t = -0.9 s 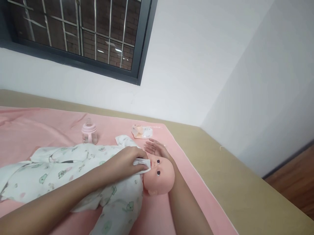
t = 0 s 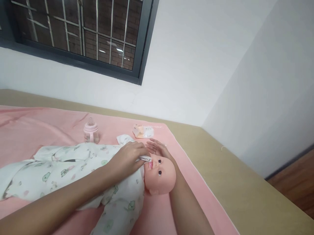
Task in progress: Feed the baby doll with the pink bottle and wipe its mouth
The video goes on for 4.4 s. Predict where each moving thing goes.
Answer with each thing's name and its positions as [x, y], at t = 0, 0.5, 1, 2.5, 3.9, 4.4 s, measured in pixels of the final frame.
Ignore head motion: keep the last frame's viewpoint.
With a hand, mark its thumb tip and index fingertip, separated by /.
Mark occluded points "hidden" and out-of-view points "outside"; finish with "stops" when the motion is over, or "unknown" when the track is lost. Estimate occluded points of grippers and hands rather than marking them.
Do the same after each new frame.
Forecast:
white folded wipe: [146, 159] [147, 158] [149, 163] [144, 167] [146, 161] [148, 165]
left hand: [143, 159]/[149, 161] [140, 158]/[150, 160] [141, 161]/[154, 166] [131, 164]/[149, 171] [138, 156]/[150, 161] [139, 161]/[154, 168]

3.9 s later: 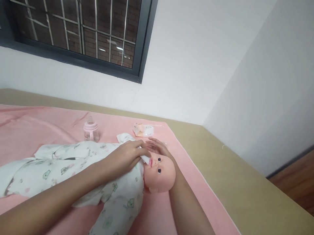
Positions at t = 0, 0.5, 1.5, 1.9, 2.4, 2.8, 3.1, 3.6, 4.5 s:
white folded wipe: [146, 159] [147, 163] [148, 160] [145, 163] [144, 167] [143, 166] [143, 164] [144, 160] [147, 161]
left hand: [137, 155]/[150, 159] [138, 159]/[153, 166] [140, 157]/[152, 161] [135, 160]/[151, 166] [133, 164]/[149, 171] [132, 162]/[148, 169] [131, 159]/[146, 166] [136, 156]/[147, 162] [138, 157]/[153, 162]
right hand: [155, 146]/[152, 139] [155, 144]/[152, 138] [152, 152]/[152, 139] [152, 151]/[152, 139] [154, 143]/[152, 139] [153, 151]/[153, 140] [155, 145]/[152, 139] [153, 148]/[152, 139] [153, 148]/[152, 139]

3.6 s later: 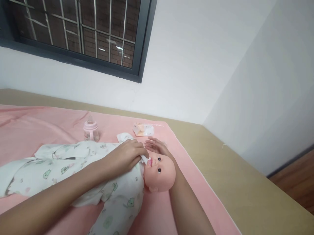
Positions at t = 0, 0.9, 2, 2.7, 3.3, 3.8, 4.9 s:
white folded wipe: [144, 159] [147, 161] [142, 152] [136, 145] [150, 135] hidden [145, 138]
left hand: [136, 156]/[147, 161] [138, 157]/[153, 162] [142, 150]/[150, 145] [136, 139]/[140, 130] [99, 110]/[101, 110] [88, 111]/[89, 107] [91, 134]/[94, 123]
right hand: [154, 148]/[153, 139] [153, 147]/[152, 139] [153, 141]/[151, 139] [145, 145]/[140, 148] [155, 135]/[153, 138] [146, 129]/[143, 127] [162, 147]/[165, 136]

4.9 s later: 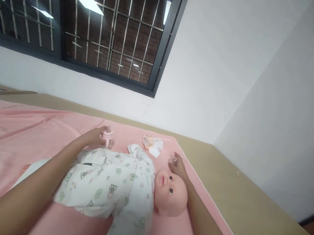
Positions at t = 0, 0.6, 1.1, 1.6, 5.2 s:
pink baby bottle: [107, 138] [120, 130] [141, 161] [146, 164] [166, 163]
clear plastic bottle cap: [173, 161] [178, 150] [175, 149] [165, 155] [173, 156]
left hand: [106, 142]/[110, 131] [122, 133]/[122, 121] [141, 173]/[150, 141] [148, 171]/[156, 140] unknown
right hand: [170, 164]/[174, 153] [172, 151]/[178, 143] [168, 161]/[178, 134] [147, 173]/[171, 135] outside

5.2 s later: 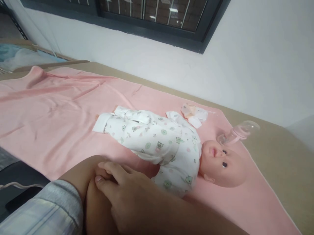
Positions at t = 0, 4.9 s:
right hand: [107, 202]/[94, 177] [114, 193]/[101, 177]

